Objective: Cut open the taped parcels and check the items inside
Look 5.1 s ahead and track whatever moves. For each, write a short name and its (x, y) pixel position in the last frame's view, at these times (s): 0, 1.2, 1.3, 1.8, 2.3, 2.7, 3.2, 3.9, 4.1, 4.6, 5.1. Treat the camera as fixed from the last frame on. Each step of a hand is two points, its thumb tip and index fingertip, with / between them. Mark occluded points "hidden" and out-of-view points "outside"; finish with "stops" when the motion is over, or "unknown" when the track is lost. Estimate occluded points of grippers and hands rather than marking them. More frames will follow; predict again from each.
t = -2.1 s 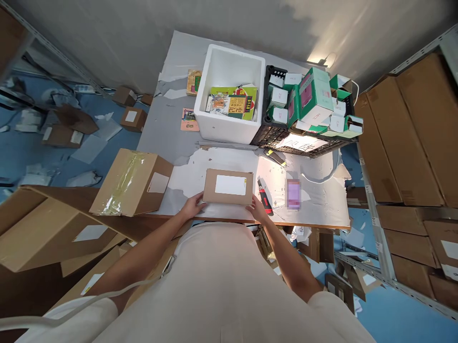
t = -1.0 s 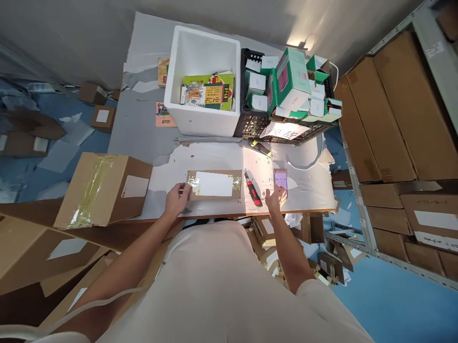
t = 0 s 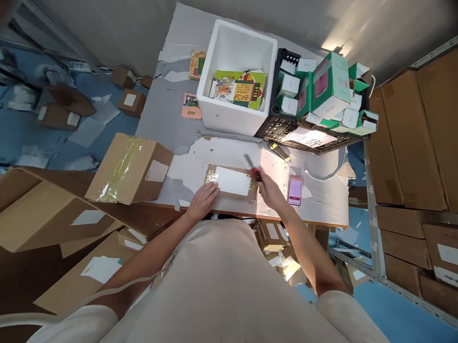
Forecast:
small cardboard parcel with white labels: (231, 182) (232, 181) (232, 181) (234, 180) (236, 180) (234, 179) (234, 179) (228, 170) (226, 172) stops
red and black utility knife: hidden (252, 183) (270, 189) (278, 196) (269, 197) (265, 196) (265, 204) (246, 179) (246, 178) (244, 204) (263, 175)
left hand: (216, 198)/(222, 190) (214, 193)/(221, 188) (214, 192)/(222, 188) (225, 196)/(228, 176) (228, 198)/(232, 165) (229, 194)/(232, 164) (229, 194)/(232, 164) (218, 180)/(214, 168) (213, 186)/(213, 175) (221, 151)/(225, 145) (204, 176)/(201, 175)

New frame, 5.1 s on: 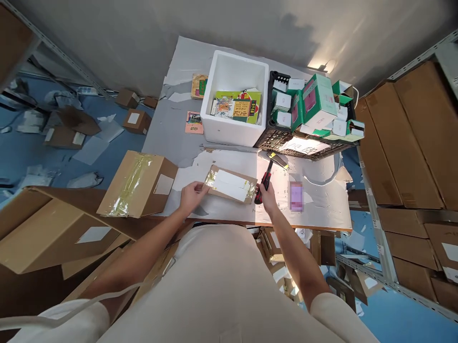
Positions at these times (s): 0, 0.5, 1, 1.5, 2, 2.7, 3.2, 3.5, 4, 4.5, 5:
red and black utility knife: (264, 183) (265, 199) (263, 198) (264, 198) (260, 199) (257, 196) (262, 209) (259, 194) (258, 187) (258, 200) (263, 184)
left hand: (209, 186)/(206, 186) (221, 196)/(223, 173) (225, 199)/(223, 171) (227, 200)/(224, 173) (227, 199)/(224, 173) (228, 199)/(224, 174) (228, 199)/(224, 172) (215, 199)/(204, 180) (212, 185)/(212, 181) (212, 204)/(209, 192) (217, 191)/(212, 189)
right hand: (259, 183)/(261, 183) (264, 203)/(268, 189) (263, 205)/(267, 191) (265, 204)/(263, 189) (261, 211)/(261, 193) (258, 213)/(259, 194) (264, 219)/(264, 201) (258, 193)/(258, 192) (256, 190)/(256, 188) (251, 206)/(255, 200) (257, 188)/(260, 191)

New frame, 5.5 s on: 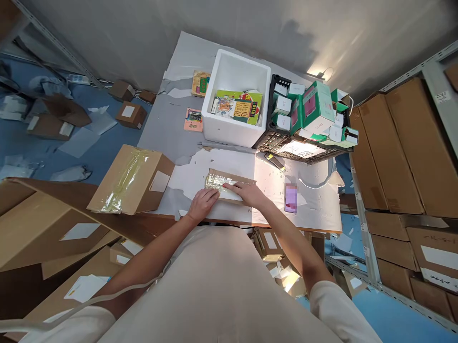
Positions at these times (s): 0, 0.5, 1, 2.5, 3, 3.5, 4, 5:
red and black utility knife: (238, 187) (231, 186) (268, 198) (270, 206) (265, 201) (264, 201) (260, 202) (254, 196)
left hand: (216, 199)/(221, 195) (216, 198)/(221, 194) (221, 198)/(224, 195) (230, 198)/(235, 174) (233, 202)/(235, 172) (235, 201)/(234, 173) (235, 199)/(234, 173) (221, 184)/(218, 173)
right hand: (241, 194)/(226, 183) (234, 191)/(219, 184) (278, 205)/(258, 194) (269, 215)/(271, 199) (267, 210)/(267, 196) (266, 212)/(265, 197) (265, 220)/(263, 202) (254, 193)/(251, 194)

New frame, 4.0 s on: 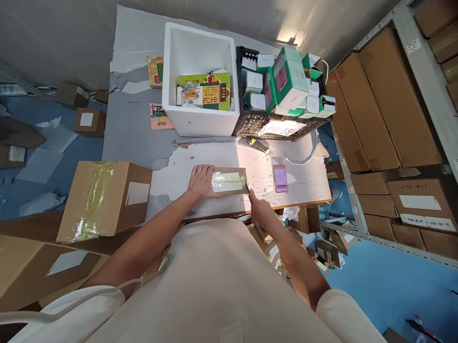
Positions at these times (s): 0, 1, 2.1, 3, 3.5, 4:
red and black utility knife: (249, 191) (241, 187) (253, 182) (247, 182) (243, 181) (244, 188)
left hand: (223, 194)/(217, 168) (205, 182)/(200, 171) (205, 191)/(200, 166) (213, 193)/(203, 166) stops
right hand: (257, 208)/(252, 191) (241, 184)/(239, 186) (251, 184)/(252, 174) (249, 188)/(247, 175) (248, 192)/(247, 177) (248, 196)/(246, 181)

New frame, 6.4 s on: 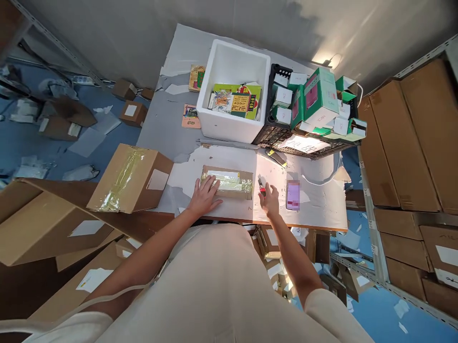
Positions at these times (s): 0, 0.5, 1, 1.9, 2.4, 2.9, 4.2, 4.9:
small cardboard parcel with white labels: (227, 183) (227, 181) (226, 187) (225, 183) (226, 178) (226, 179) (224, 178) (230, 157)
red and black utility knife: (262, 189) (264, 208) stops
green and white product box with pink panel: hidden hidden (229, 185) (229, 185) (229, 185) (229, 185) (225, 176) (245, 175)
left hand: (221, 199)/(220, 182) (220, 192)/(223, 188) (217, 203)/(218, 206) (217, 191)/(222, 169) (216, 184)/(219, 156) (195, 186)/(213, 163) (209, 198)/(210, 161) (214, 174)/(212, 141)
right hand: (261, 193)/(265, 183) (241, 180)/(235, 173) (243, 179)/(235, 171) (240, 192)/(238, 193) (246, 194)/(248, 192) (254, 197)/(250, 193) (234, 187)/(237, 171) (250, 189)/(259, 172)

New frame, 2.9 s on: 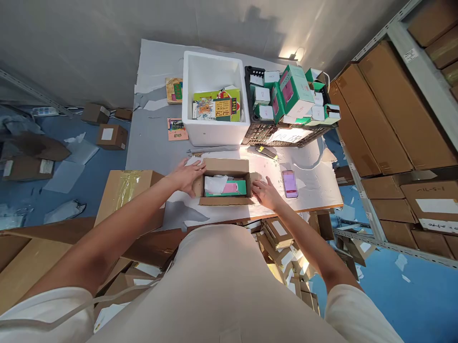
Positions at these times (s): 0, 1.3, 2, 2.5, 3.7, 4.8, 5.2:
small cardboard parcel with white labels: (225, 183) (224, 182) (225, 161) stops
green and white product box with pink panel: (229, 188) (225, 180) (248, 175) (236, 200) (239, 204) stops
left hand: (197, 196)/(209, 170) (213, 205)/(206, 169) (213, 181)/(205, 149) (231, 212)/(217, 188) (238, 218)/(239, 197) (238, 213)/(235, 203) (239, 213)/(234, 196)
right hand: (256, 193)/(251, 191) (235, 189)/(235, 172) (253, 187)/(259, 169) (232, 206)/(237, 193) (250, 209)/(240, 198) (239, 208)/(242, 201) (242, 209)/(243, 199)

